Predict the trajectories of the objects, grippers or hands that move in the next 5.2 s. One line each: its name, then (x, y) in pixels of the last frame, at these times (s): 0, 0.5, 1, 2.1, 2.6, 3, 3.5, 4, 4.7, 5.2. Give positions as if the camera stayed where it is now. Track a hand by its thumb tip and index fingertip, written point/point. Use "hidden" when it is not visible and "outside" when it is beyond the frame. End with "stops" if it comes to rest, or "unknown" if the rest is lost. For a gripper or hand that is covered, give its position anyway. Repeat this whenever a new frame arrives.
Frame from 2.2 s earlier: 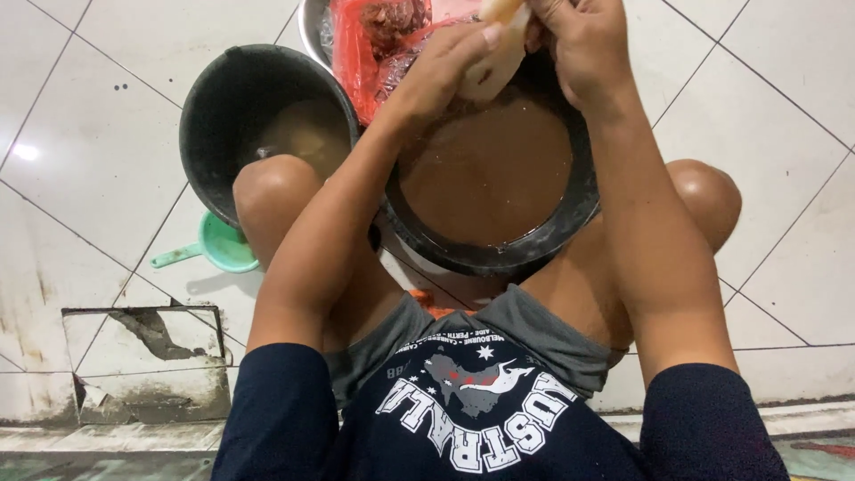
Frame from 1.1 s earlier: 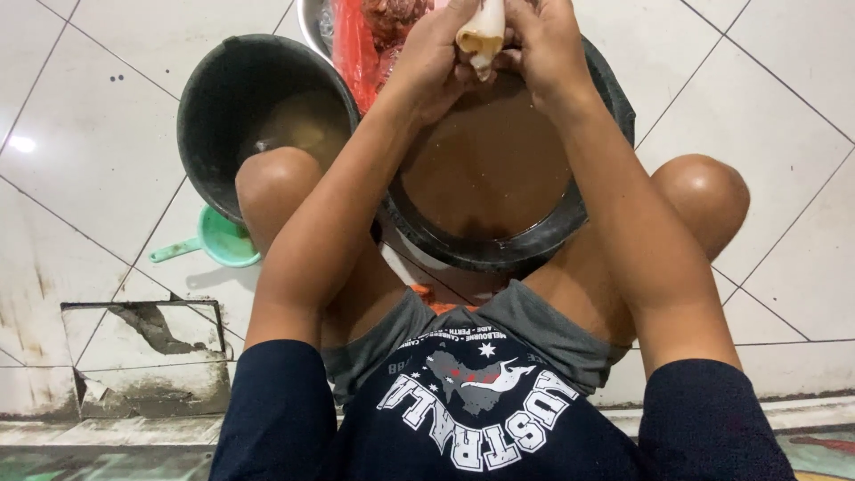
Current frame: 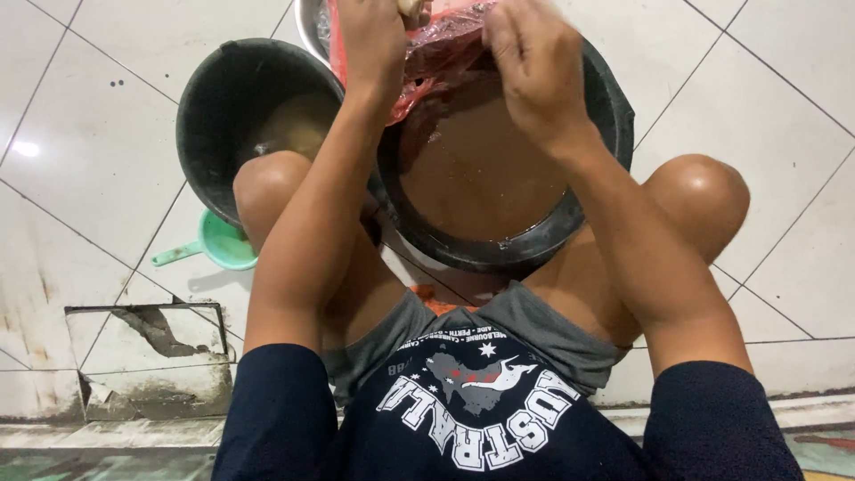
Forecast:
pale squid tube: (413, 9) (392, 2) outside (432, 3) (418, 2) (401, 1) (395, 6) (404, 7) (409, 10) (414, 12)
left hand: outside outside outside outside/(427, 10) outside/(437, 18) outside/(424, 19) outside/(413, 25) outside/(419, 30) outside/(411, 16) outside/(425, 15)

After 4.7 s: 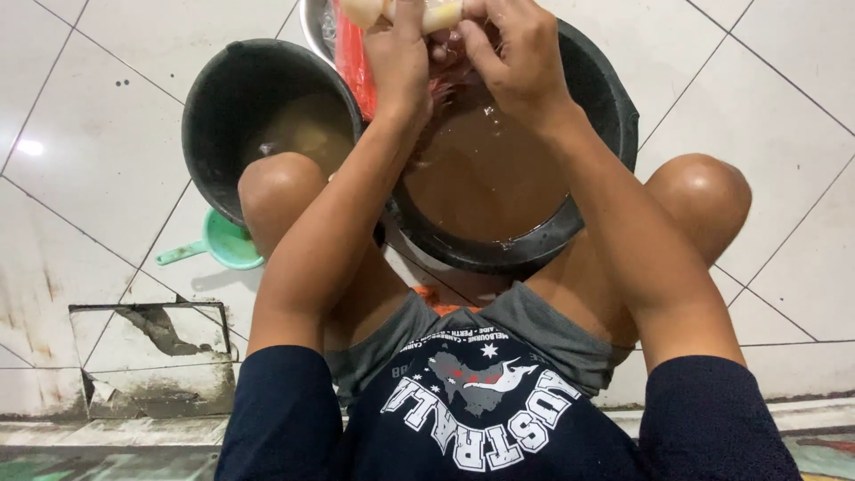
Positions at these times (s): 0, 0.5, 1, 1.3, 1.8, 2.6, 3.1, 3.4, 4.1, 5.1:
pale squid tube: (417, 13) (422, 15) (435, 12) (438, 10) (438, 13) (435, 16) (434, 16) (443, 20) (447, 23) (471, 33)
left hand: outside/(419, 19) outside/(433, 18) outside/(437, 1) outside outside/(443, 19) (468, 3)/(439, 39) (452, 24)/(424, 40) (459, 34)/(447, 50) (463, 32)/(442, 48) (458, 4)/(471, 12)
right hand: (466, 23)/(468, 26) (495, 9)/(503, 42) outside/(495, 34) outside/(502, 20) (511, 4)/(513, 44) outside/(506, 37) outside/(533, 35) outside/(507, 28) (516, 2)/(537, 32) unknown

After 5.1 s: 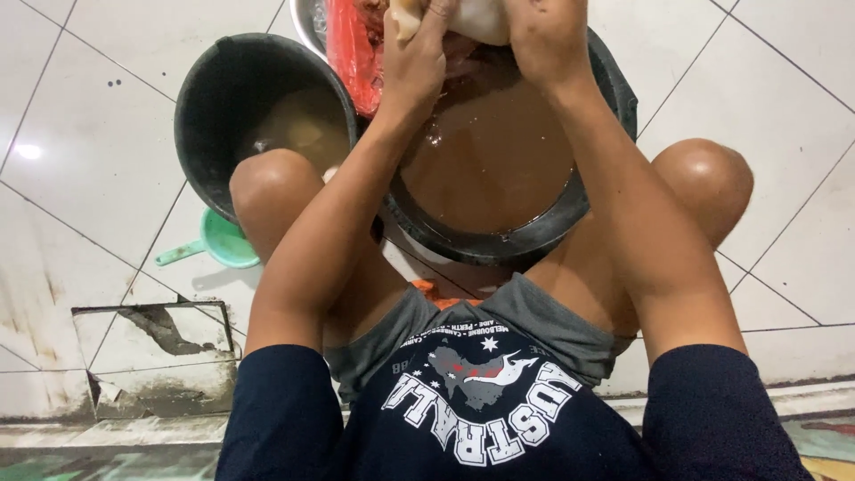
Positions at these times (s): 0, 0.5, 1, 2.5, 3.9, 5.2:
pale squid tube: (461, 17) (453, 17) (453, 12) (440, 151) (464, 163) (493, 52)
left hand: outside outside outside/(428, 19) (442, 160)/(446, 132) (455, 143)/(456, 146) (511, 35)/(515, 63)

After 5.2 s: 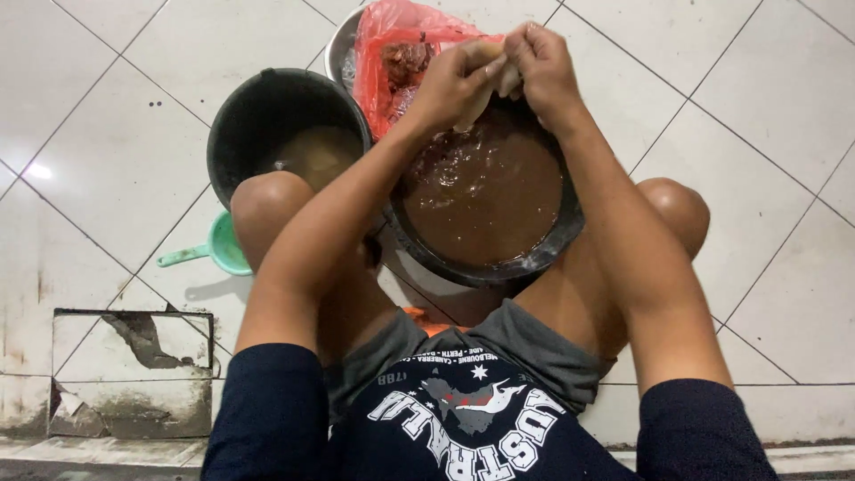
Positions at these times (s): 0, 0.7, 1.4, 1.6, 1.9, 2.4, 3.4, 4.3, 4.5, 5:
pale squid tube: (492, 76) (489, 39) (487, 40) (483, 40) (484, 35) (482, 48) (486, 45) (485, 47) (493, 41) (487, 46)
left hand: (505, 61)/(508, 82) (481, 31)/(496, 33) (479, 36)/(488, 33) (479, 39)/(491, 32) (472, 36)/(474, 42) (475, 36)/(492, 29) (478, 19)/(473, 43) (474, 32)/(491, 24) (485, 23)/(503, 7) (500, 31)/(492, 20)
right hand: (505, 34)/(505, 55) (504, 4)/(510, 10) (520, 27)/(503, 12) (500, 29)/(498, 17) (513, 19)/(509, 5) (506, 22)/outside (512, 21)/(512, 4) (508, 30)/(511, 7) (512, 24)/(519, 17) (504, 30)/(511, 6)

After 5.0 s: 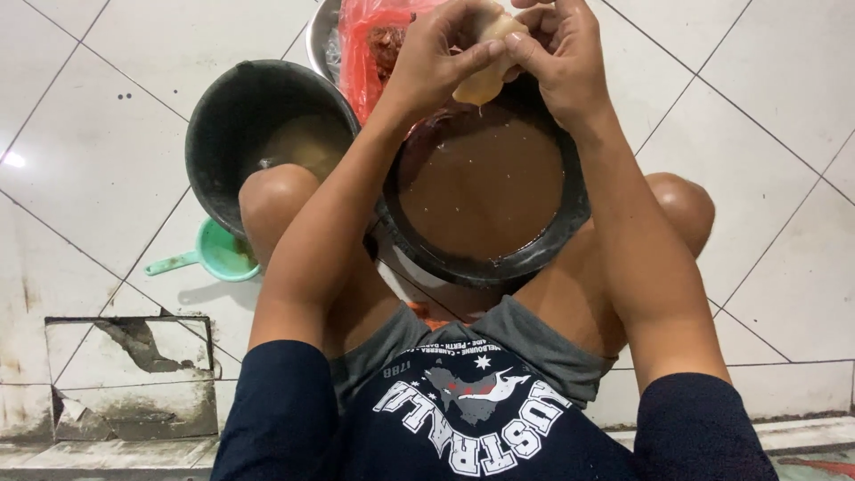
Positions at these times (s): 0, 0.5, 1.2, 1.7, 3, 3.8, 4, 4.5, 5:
pale squid tube: (490, 56) (500, 47) (498, 49) (501, 48) (499, 72) (484, 66) (484, 66) (489, 61) (489, 56)
left hand: (505, 40)/(496, 25) (469, 17)/(483, 30) (495, 38)/(489, 42) (491, 43)/(495, 54) (500, 58)/(520, 63) (480, 33)/(485, 38) (481, 26)/(481, 46) (475, 18)/(451, 56) (470, 14)/(467, 22)
right hand: (509, 37)/(518, 11) (522, 24)/(534, 11) (518, 28)/(518, 19) (527, 26)/(529, 18) (509, 39)/(510, 35) (494, 29)/(494, 19) (498, 41)/(499, 38) (508, 45)/(499, 23) (534, 29)/(520, 38)

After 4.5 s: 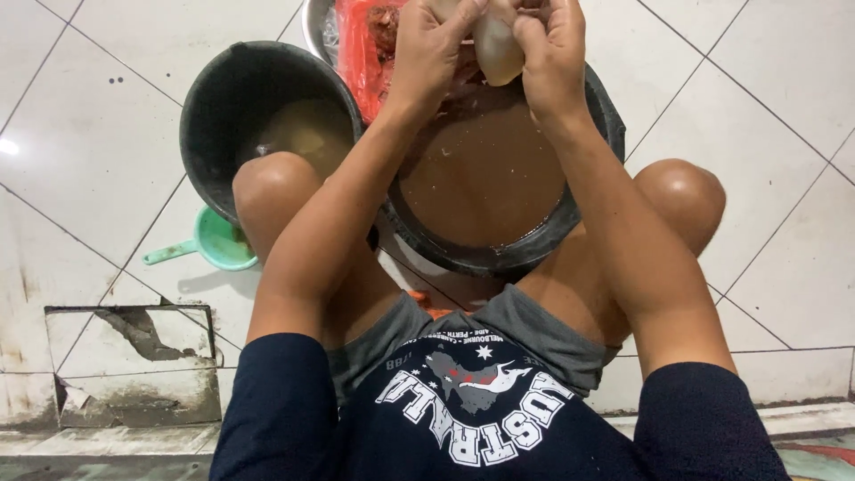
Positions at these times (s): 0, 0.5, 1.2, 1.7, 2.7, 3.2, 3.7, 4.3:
pale squid tube: (496, 40) (496, 35) (498, 36) (493, 39) (480, 25) (498, 24) stops
left hand: outside/(456, 34) outside outside/(475, 6) outside/(483, 15) outside (484, 3)/(464, 6) outside/(463, 10) (471, 13)/(456, 18)
right hand: (517, 22)/outside (544, 5)/(529, 16) (554, 0)/(562, 28) (505, 13)/(514, 7) (504, 15)/(503, 18) (532, 14)/(520, 23) (522, 15)/(523, 20) (533, 26)/(528, 35)

